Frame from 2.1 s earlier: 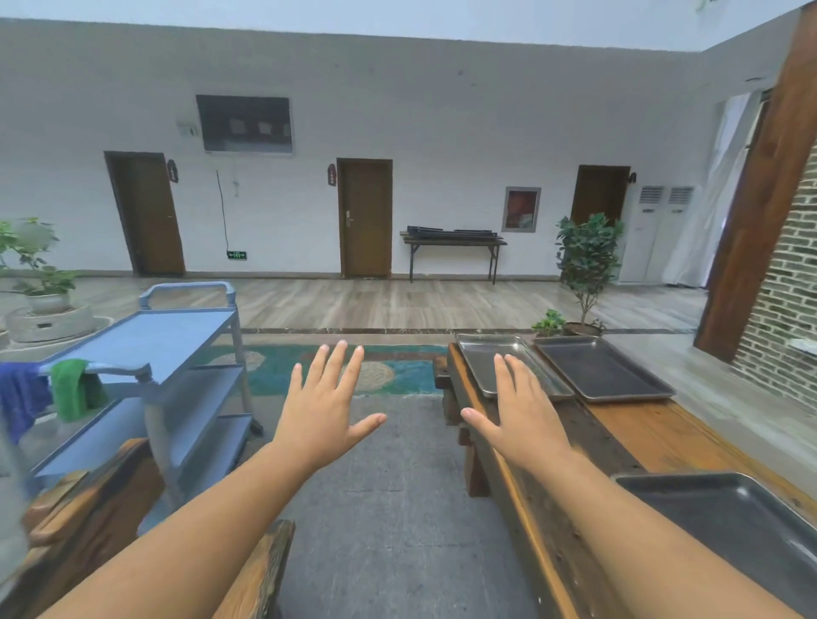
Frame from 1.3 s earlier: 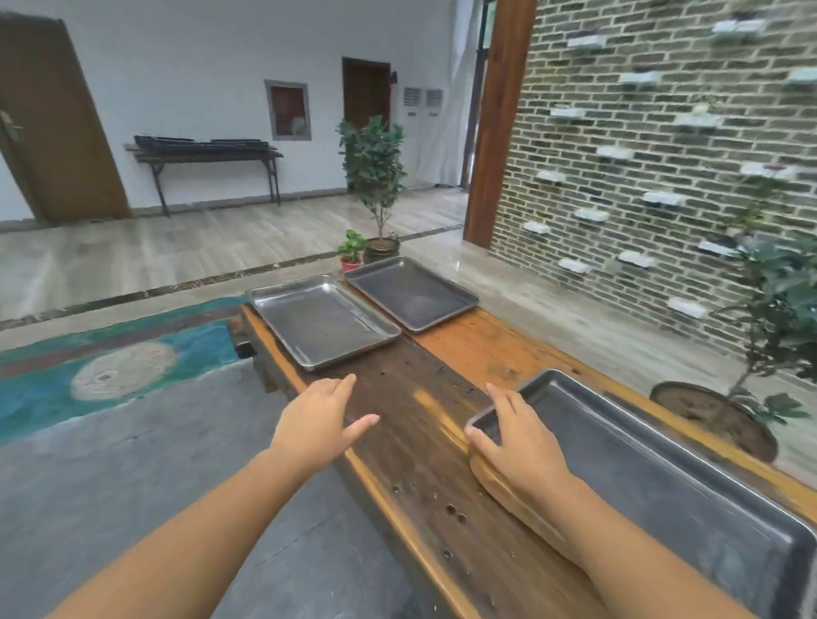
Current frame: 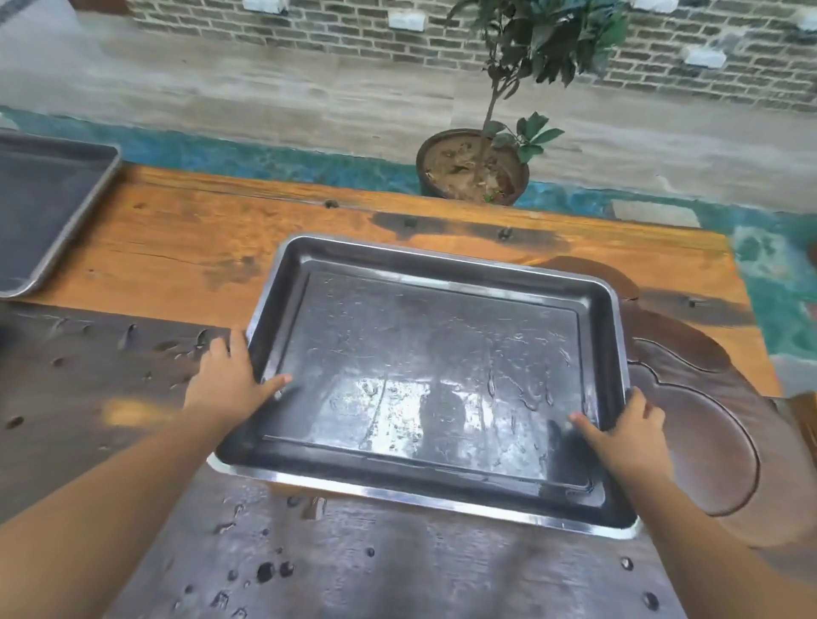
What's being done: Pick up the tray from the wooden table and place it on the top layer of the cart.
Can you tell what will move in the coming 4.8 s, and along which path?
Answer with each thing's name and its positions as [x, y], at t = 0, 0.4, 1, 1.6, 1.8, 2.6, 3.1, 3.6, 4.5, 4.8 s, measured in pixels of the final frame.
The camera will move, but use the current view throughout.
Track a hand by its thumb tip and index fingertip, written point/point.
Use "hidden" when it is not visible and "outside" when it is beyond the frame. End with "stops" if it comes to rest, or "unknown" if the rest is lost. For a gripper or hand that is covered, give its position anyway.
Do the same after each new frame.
deep dark metal tray: [431, 376] [432, 376] [406, 373] [74, 472] outside hidden hidden hidden hidden hidden
left hand: [293, 377]/[239, 332] [283, 370]/[240, 364] [221, 388]/[165, 391] outside outside unknown
right hand: [570, 414]/[632, 394] [584, 415]/[618, 430] [583, 378]/[602, 390] [353, 323]/[378, 313] [180, 362]/[223, 337] outside unknown

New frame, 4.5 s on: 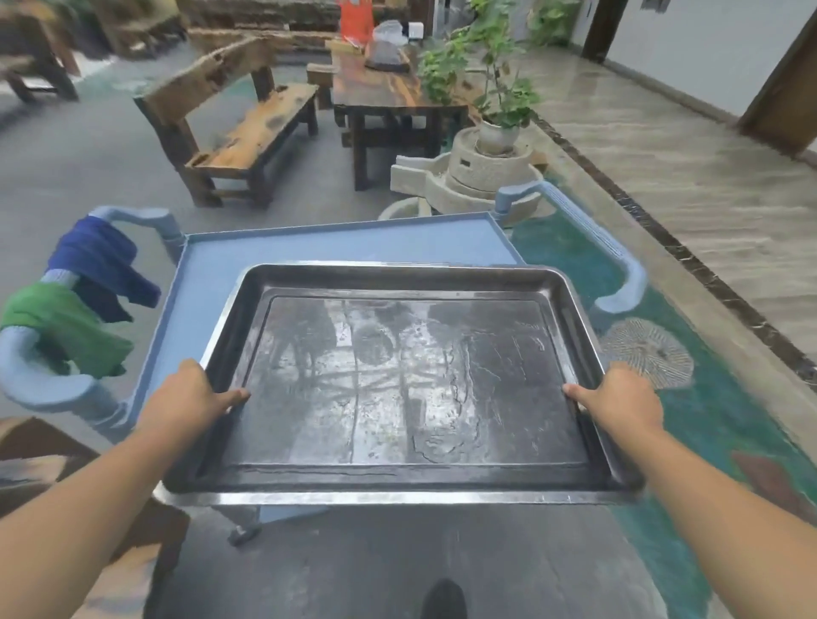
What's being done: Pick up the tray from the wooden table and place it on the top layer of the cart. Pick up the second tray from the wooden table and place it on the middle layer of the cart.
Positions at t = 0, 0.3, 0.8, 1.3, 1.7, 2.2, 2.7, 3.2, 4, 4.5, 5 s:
deep dark metal tray: [403, 382] [399, 345] [369, 311] [363, 289] [366, 288] [365, 285] [360, 283] [352, 285] [353, 285] [353, 282] [341, 282]
left hand: [246, 389]/[197, 387] [255, 377]/[209, 381] [247, 346]/[208, 349] [248, 325]/[211, 325] [269, 333]/[224, 306] [306, 344]/[276, 333] [311, 346]/[277, 336] [315, 348]/[276, 343] [312, 352]/[283, 343] [326, 334]/[300, 334] [392, 265]/[386, 262]
right hand: [564, 383]/[611, 388] [533, 335]/[572, 330] [488, 304]/[519, 297] [473, 290]/[500, 281] [471, 302]/[496, 274] [440, 322]/[455, 299] [438, 314]/[446, 292] [438, 300]/[437, 283] [444, 297]/[439, 280] [436, 297]/[440, 283] [477, 257]/[482, 258]

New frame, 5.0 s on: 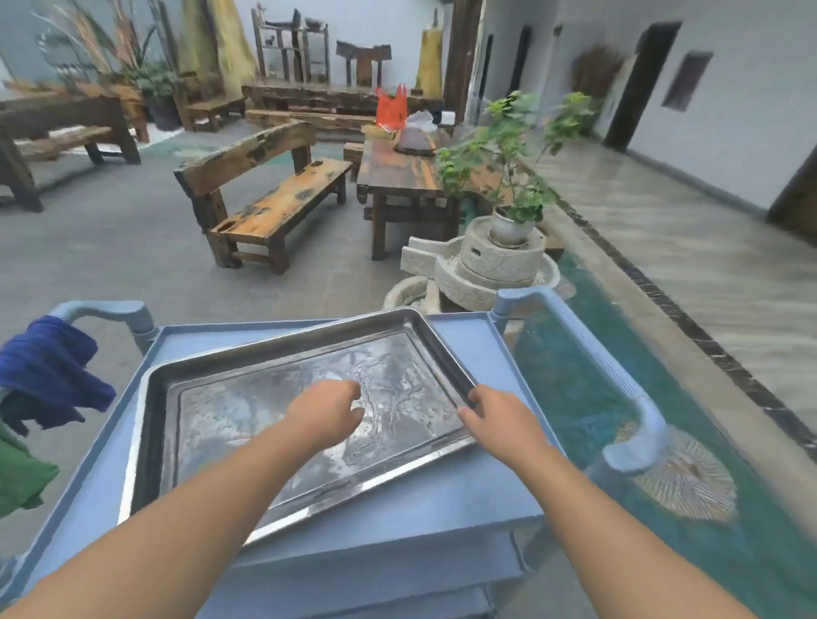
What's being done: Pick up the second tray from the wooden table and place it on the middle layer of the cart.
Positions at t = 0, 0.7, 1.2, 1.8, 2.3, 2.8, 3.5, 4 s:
left hand: [360, 404]/[357, 395] outside unknown
right hand: [462, 406]/[471, 402] outside unknown

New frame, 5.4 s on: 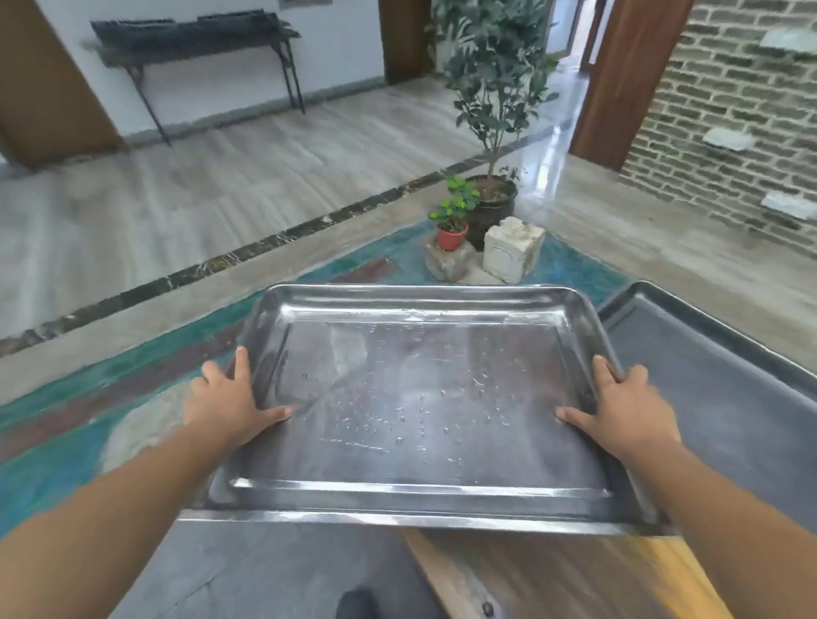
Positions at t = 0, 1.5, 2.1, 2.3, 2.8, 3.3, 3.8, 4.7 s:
shiny silver metal tray: [428, 406] outside outside outside hidden outside outside outside
right hand: [555, 411]/[602, 362] outside outside outside outside outside outside outside

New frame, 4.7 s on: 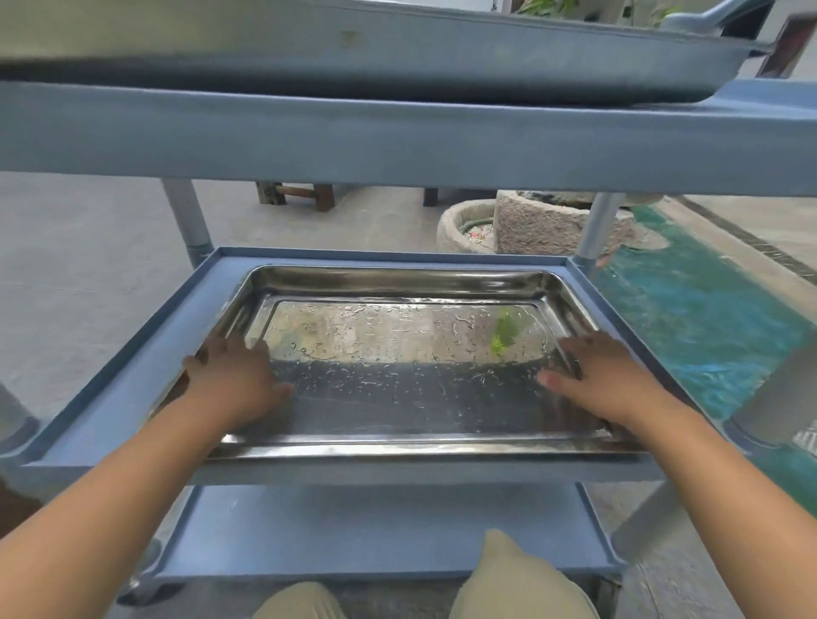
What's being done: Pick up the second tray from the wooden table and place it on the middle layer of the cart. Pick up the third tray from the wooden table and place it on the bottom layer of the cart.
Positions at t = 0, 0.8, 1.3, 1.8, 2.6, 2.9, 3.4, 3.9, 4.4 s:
shiny silver metal tray: [408, 361] [386, 369] [369, 352] [366, 346] [384, 306] [345, 232] [345, 232] [345, 232] hidden
left hand: [293, 385]/[260, 355] [322, 444]/[308, 419] [346, 439]/[325, 407] [351, 427]/[329, 403] [361, 415]/[322, 421] [328, 425]/[302, 431] [371, 249]/[359, 285] unknown
right hand: [538, 376]/[557, 340] [509, 440]/[518, 396] [507, 402]/[534, 383] [511, 388]/[548, 356] [511, 386]/[548, 363] [537, 388]/[564, 364] outside unknown

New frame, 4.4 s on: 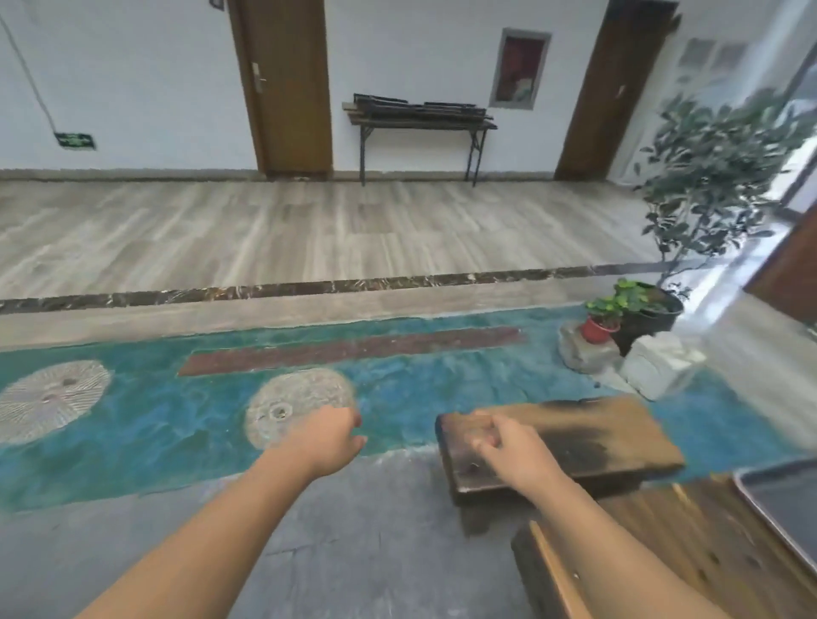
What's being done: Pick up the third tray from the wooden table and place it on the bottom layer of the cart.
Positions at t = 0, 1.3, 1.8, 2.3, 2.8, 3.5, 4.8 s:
matte dark gray metal tray: [789, 510] [789, 510] outside outside outside [775, 324] [17, 470]
left hand: [361, 431]/[358, 417] outside/[815, 466] [814, 519]/[804, 460] outside/[809, 457] outside [579, 301]/[548, 245] outside
right hand: [473, 439]/[482, 430] outside outside outside outside outside [215, 362]/[218, 302]

